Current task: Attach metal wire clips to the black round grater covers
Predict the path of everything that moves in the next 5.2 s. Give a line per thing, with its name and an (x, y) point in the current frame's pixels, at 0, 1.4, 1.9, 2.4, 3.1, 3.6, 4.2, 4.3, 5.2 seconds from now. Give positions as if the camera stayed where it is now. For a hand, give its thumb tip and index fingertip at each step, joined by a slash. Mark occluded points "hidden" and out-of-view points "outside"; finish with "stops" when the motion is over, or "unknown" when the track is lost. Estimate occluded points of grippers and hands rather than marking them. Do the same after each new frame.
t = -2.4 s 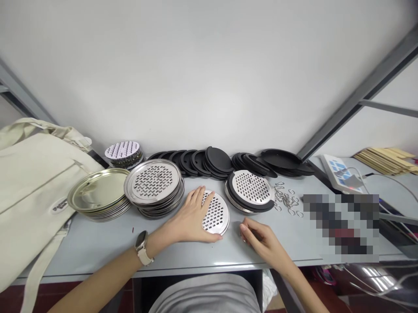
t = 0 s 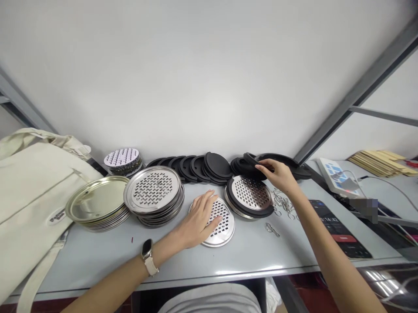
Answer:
perforated round metal grater disc: (213, 222) (209, 217) (213, 218) (240, 229) (243, 252) (221, 243) (217, 240) stops
black round grater cover: (254, 166) (191, 260) hidden hidden (204, 237) (206, 241) (209, 240) stops
left hand: (220, 217)/(219, 197) (176, 263)/(175, 254) unknown
right hand: (257, 164)/(257, 165) (225, 222)/(233, 226) (229, 221)/(239, 227) (260, 222)/(267, 214) (267, 230)/(266, 227) (244, 234)/(244, 232) (225, 269)/(236, 232) (224, 271)/(236, 233) (228, 261)/(236, 243)

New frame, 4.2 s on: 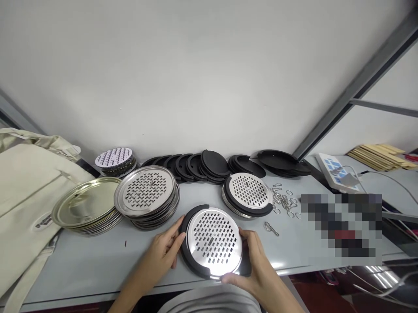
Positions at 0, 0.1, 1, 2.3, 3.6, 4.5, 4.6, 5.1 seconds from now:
perforated round metal grater disc: (214, 242) (214, 242) (212, 241) (210, 232) (207, 239) hidden hidden hidden
black round grater cover: (206, 242) (206, 241) (207, 241) (205, 233) (201, 240) (214, 239) (213, 238) (209, 238)
metal wire clip: (271, 229) (271, 229) (271, 229) (265, 231) (264, 229) stops
left hand: (184, 233)/(183, 218) (184, 234)/(183, 217) (186, 233)/(184, 217) (201, 259)/(211, 233) (207, 274)/(205, 251) (193, 212)/(192, 225) (192, 211)/(193, 224) (189, 215)/(190, 214)
right hand: (222, 273)/(234, 232) (221, 274)/(234, 234) (226, 264)/(234, 245) (271, 232)/(269, 232) stops

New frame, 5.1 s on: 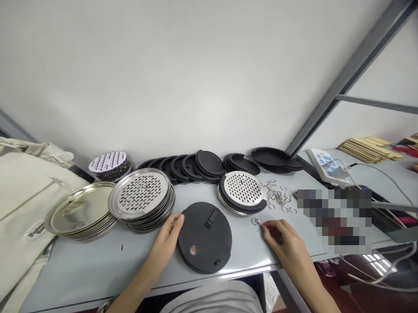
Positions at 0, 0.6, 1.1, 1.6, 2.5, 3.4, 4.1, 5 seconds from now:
black round grater cover: (204, 237) (203, 237) (204, 237) (205, 236) (204, 236) (205, 236) (204, 235) (193, 243)
metal wire clip: (257, 223) (238, 228) (234, 231) (237, 233) (236, 233) (229, 247) (222, 258) (219, 219)
left hand: (184, 216)/(186, 215) (188, 231)/(181, 211) (188, 228)/(181, 210) (188, 228)/(181, 210) (190, 230)/(181, 213) (190, 233)/(186, 212) (201, 222)/(212, 214) (215, 209)/(223, 211)
right hand: (263, 226)/(263, 228) (245, 230)/(244, 234) (239, 233)/(238, 238) (245, 235)/(241, 238) (246, 238)/(239, 235) (238, 252)/(229, 249) (233, 261)/(226, 263) (225, 220)/(224, 224)

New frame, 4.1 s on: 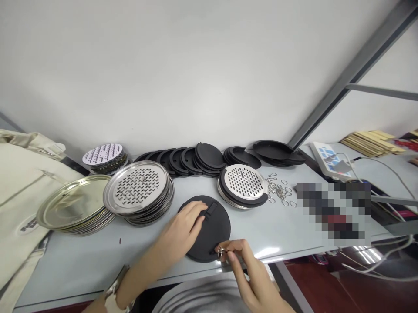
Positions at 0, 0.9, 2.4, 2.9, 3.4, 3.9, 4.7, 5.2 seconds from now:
black round grater cover: (204, 229) (193, 237) stops
metal wire clip: (221, 252) (219, 213) (219, 214) (218, 211) (214, 210) (213, 215) (213, 214) (213, 217)
left hand: (201, 216)/(211, 208) (215, 203)/(223, 205) (217, 214)/(217, 210) (218, 213)/(217, 214) (213, 202)/(212, 209) (216, 208)/(214, 213) (209, 213)/(207, 217) (206, 218)/(206, 221)
right hand: (232, 255)/(226, 257) (225, 214)/(224, 218) (219, 218)/(219, 222) (220, 218)/(220, 210) (220, 214)/(214, 213) (215, 220)/(214, 220) (219, 220)/(210, 210) (218, 227)/(212, 213)

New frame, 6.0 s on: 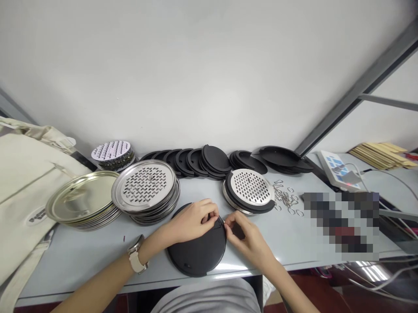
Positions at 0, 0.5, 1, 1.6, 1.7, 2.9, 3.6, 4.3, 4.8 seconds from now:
black round grater cover: (197, 240) (197, 240) (197, 240) (197, 240) (197, 240) (209, 241) (208, 242) (205, 244) (203, 244)
metal wire clip: (223, 222) (226, 233) (220, 229) (221, 228) (222, 223) (224, 216) (229, 217) (228, 221) (227, 221)
left hand: (215, 218)/(216, 223) (223, 223)/(229, 225) (221, 223)/(226, 217) (223, 219)/(226, 218) (224, 217)/(224, 216) (220, 246)/(213, 212) (214, 247)/(212, 213) (211, 250)/(215, 216) (221, 229)/(221, 208)
right hand: (227, 226)/(228, 230) (227, 225)/(227, 233) (225, 226)/(225, 229) (223, 226)/(223, 227) (224, 225)/(222, 230) (229, 220)/(233, 230) (233, 221)/(237, 234) (231, 223)/(238, 238) (230, 224)/(237, 238)

